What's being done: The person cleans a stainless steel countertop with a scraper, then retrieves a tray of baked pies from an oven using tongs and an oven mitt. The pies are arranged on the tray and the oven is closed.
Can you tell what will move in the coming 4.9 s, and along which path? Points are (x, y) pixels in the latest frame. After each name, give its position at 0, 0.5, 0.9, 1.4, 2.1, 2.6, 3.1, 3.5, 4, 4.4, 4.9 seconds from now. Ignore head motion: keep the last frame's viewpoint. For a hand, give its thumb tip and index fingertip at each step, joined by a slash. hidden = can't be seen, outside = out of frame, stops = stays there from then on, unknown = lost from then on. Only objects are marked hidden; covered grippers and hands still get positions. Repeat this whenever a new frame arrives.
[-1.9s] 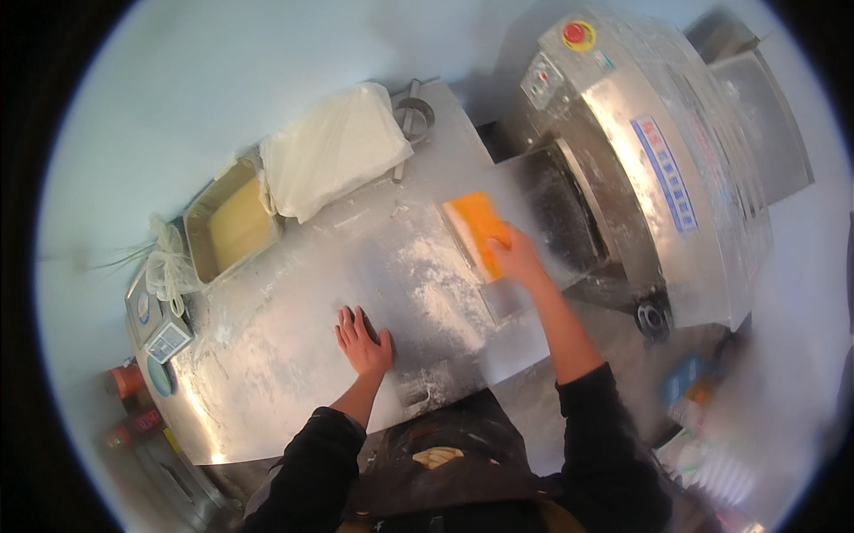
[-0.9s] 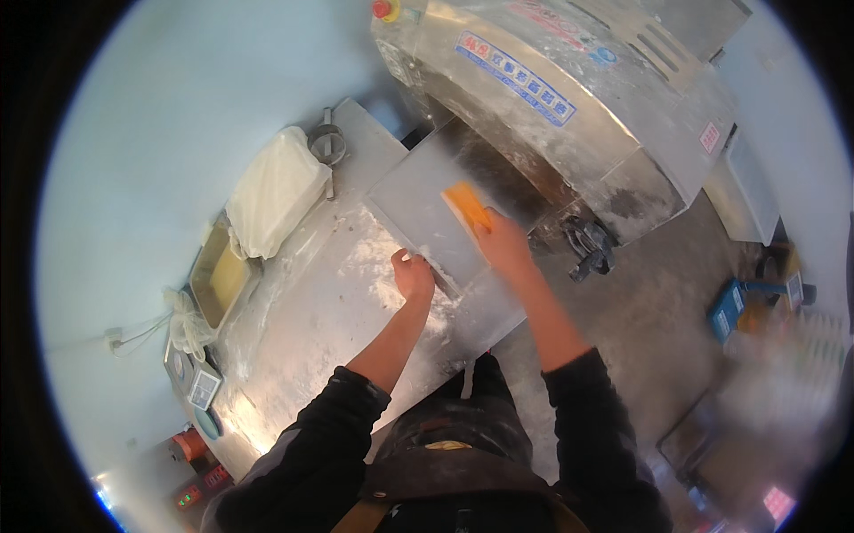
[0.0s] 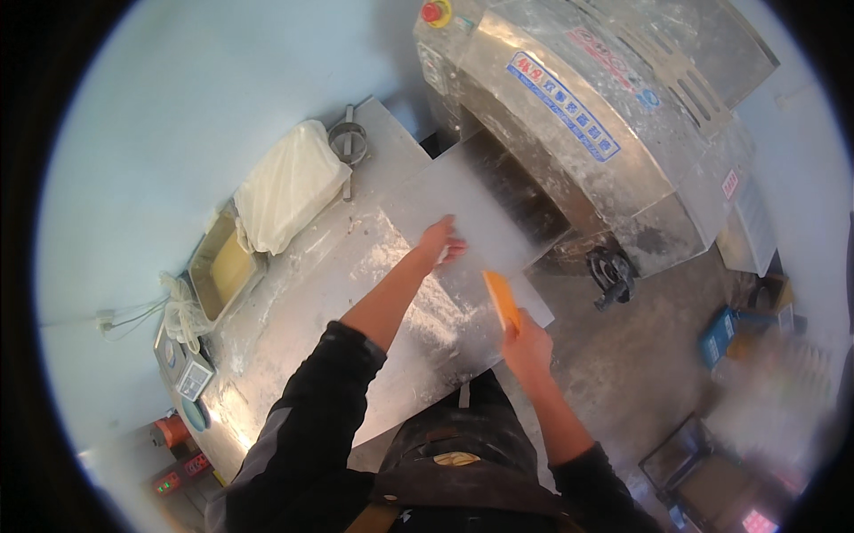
orange dough scraper: (502, 301) (439, 276) (400, 260) (373, 233) (383, 217) (326, 275) (313, 301) (448, 219) (370, 294) (353, 322) (471, 310)
sliding metal machine tray: (491, 207) (505, 192) stops
left hand: (448, 213)/(457, 229) (414, 295)/(403, 271) (365, 320)/(338, 300) (332, 256)/(304, 236) (363, 207)/(363, 190) (322, 369)/(297, 358) (335, 393)/(306, 384) (333, 393)/(305, 384) (327, 390)/(302, 382) (323, 384)/(304, 378) (326, 405)/(303, 402)
right hand: (509, 324)/(515, 311) (451, 306)/(448, 277) (421, 277)/(412, 253) (397, 246)/(380, 230) (405, 234)/(390, 209) (351, 277)/(334, 261) (329, 286)/(313, 290) (457, 235)/(456, 212) (398, 293)/(379, 270) (372, 337)/(366, 319) (465, 324)/(477, 305)

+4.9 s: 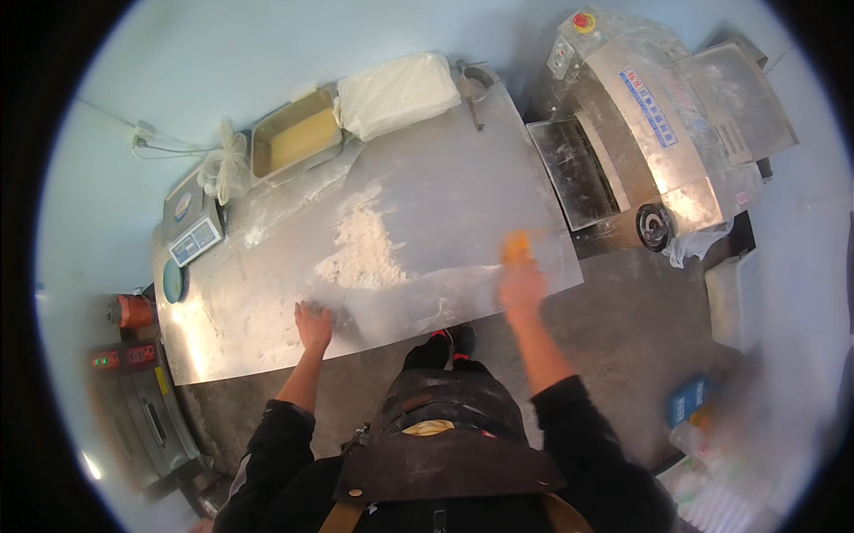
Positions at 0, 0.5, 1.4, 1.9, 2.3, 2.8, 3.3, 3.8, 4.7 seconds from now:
orange dough scraper: (516, 252) (500, 297) (523, 221) (411, 223) (387, 183) (306, 222) (478, 323) (396, 243) (269, 242)
left hand: (327, 310)/(302, 301) (312, 334)/(283, 324) (296, 323)/(266, 308) (284, 313)/(263, 311) (281, 310)/(257, 305) (241, 327)/(221, 336) (262, 270)/(239, 255) (246, 292)/(224, 280) (215, 317)/(203, 315)
right hand: (508, 261)/(521, 250) (505, 297)/(504, 291) (523, 217)/(523, 215) (412, 224)/(415, 230) (386, 182)/(386, 186) (311, 233)/(319, 225) (479, 325)/(484, 318) (390, 258)/(402, 253) (283, 244)/(275, 237)

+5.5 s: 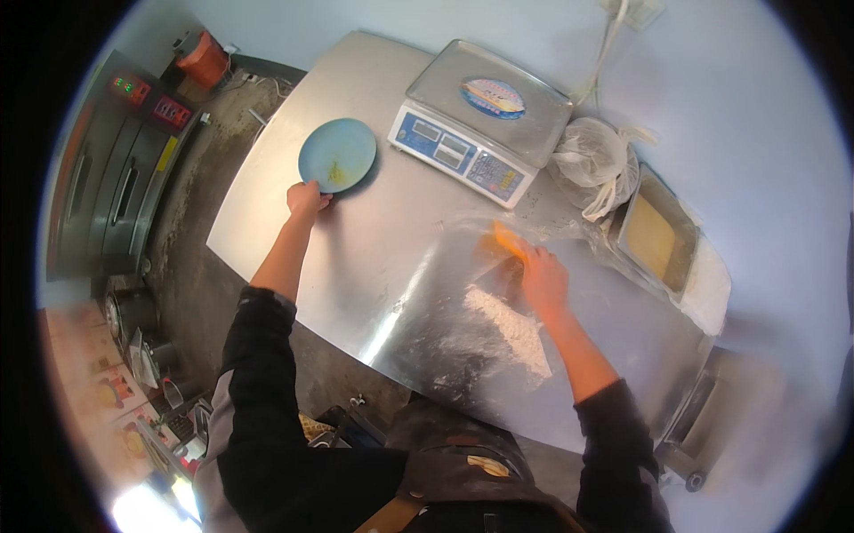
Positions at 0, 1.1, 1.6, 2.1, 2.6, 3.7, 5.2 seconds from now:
orange dough scraper: (511, 243) (371, 171) (395, 297) (512, 350) (543, 283) (397, 266) (551, 288)
light blue plate: (338, 156) (330, 376) (358, 403) (413, 411) (438, 415) (450, 407) (447, 410)
left hand: (313, 185)/(319, 190) (330, 398)/(335, 397) (355, 421)/(361, 421) (393, 421)/(395, 419) (417, 422)/(420, 418) (440, 415)/(440, 408) (433, 418)/(434, 411)
right hand: (529, 266)/(522, 243) (392, 173)/(375, 164) (410, 293)/(391, 295) (535, 347)/(517, 343) (554, 297)/(550, 276) (416, 261)/(406, 253) (550, 294)/(547, 279)

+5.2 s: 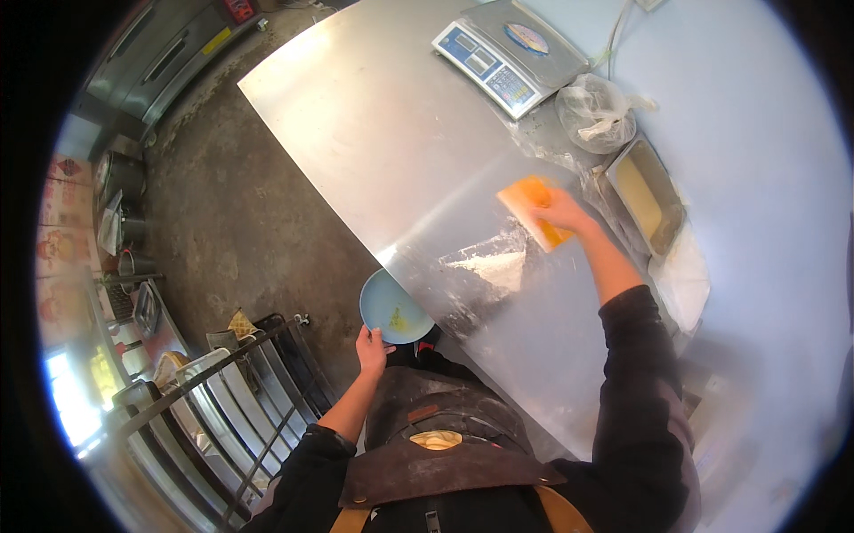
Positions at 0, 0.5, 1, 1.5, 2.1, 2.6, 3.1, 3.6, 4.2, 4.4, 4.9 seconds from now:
orange dough scraper: (535, 211) (438, 270) (566, 245) (447, 288) (396, 334) (533, 271) (550, 275) (557, 270) (560, 268) (562, 273) (562, 297)
light blue plate: (396, 306) (399, 311) (404, 314) (408, 309) (403, 296) (414, 310) (417, 314) (414, 318) (376, 318) (363, 309) (400, 273)
left hand: (376, 327)/(379, 322) (381, 332)/(383, 328) (387, 335)/(388, 330) (388, 331)/(392, 326) (392, 330)/(396, 326) (393, 332)/(397, 327) (394, 335)/(397, 328) (390, 339)/(393, 334) (353, 343)/(359, 339) (340, 338)/(346, 331) (370, 307)/(377, 301)
right hand: (534, 213)/(533, 204) (459, 270)/(450, 263) (570, 252)/(573, 242) (458, 298)/(444, 280) (401, 345)/(385, 328) (546, 288)/(539, 266) (559, 288)/(559, 273) (561, 283)/(564, 266) (564, 285)/(570, 267) (563, 291)/(573, 269) (448, 319)/(438, 308)

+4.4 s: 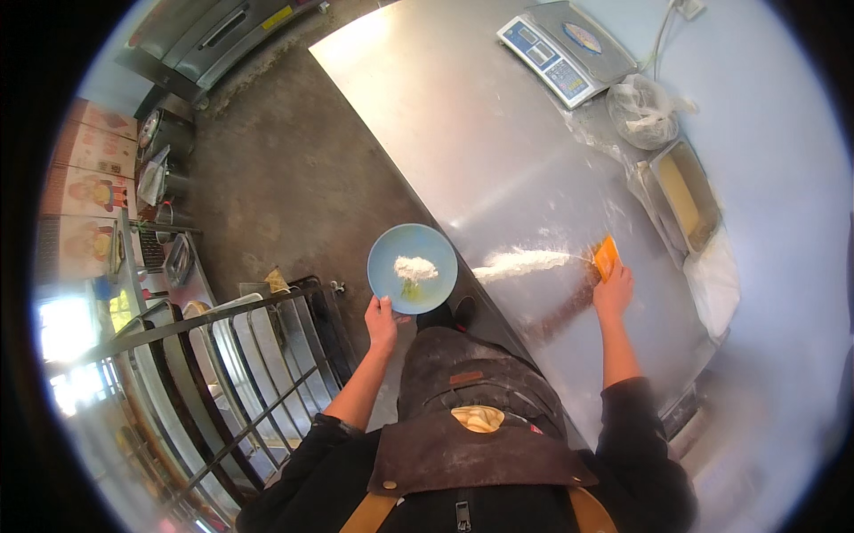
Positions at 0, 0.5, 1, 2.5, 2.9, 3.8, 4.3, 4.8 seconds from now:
light blue plate: (412, 269) (459, 230) (489, 226) (498, 219) (493, 224) (559, 315) (556, 496) outside
left hand: (385, 294)/(392, 290) (426, 258)/(433, 256) (451, 252)/(459, 250) (457, 238)/(465, 239) (453, 233)/(461, 236) (526, 293)/(526, 301) (555, 482)/(552, 481) outside
right hand: (605, 277)/(617, 257) (504, 273)/(496, 260) (498, 252)/(484, 233) (486, 276)/(480, 268) (478, 270)/(476, 263) (544, 373)/(547, 374) (545, 508)/(546, 506) outside

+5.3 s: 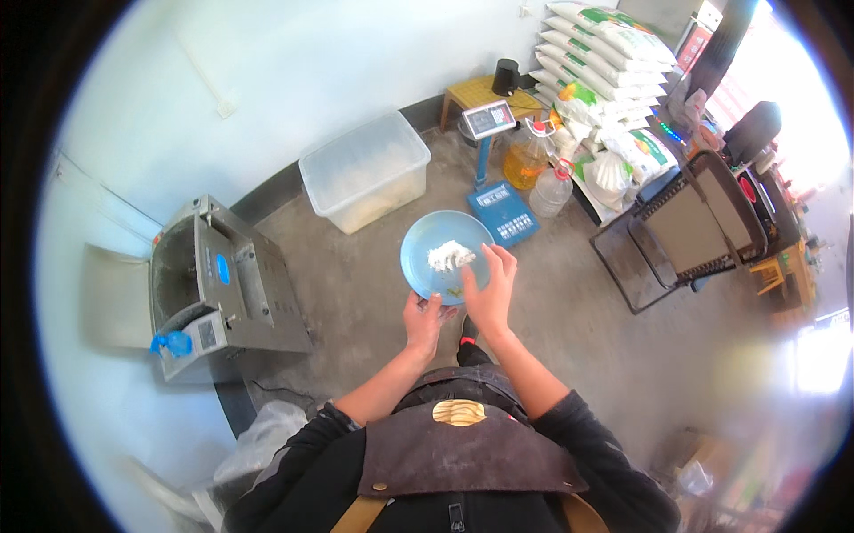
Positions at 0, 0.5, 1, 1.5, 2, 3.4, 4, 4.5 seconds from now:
light blue plate: (447, 257) (447, 155) (420, 130) (449, 146) (465, 147) (364, 206) (372, 426) outside
left hand: (436, 293)/(433, 285) (441, 177)/(437, 177) (395, 135)/(397, 134) (373, 164)/(370, 170) (385, 185)/(384, 192) (372, 232)/(374, 238) (392, 451)/(388, 452) outside
right hand: (467, 271)/(487, 246) (471, 144)/(470, 133) (439, 121)/(440, 128) (444, 151)/(444, 155) (471, 147)/(467, 150) (378, 191)/(374, 198) (341, 441)/(331, 443) outside

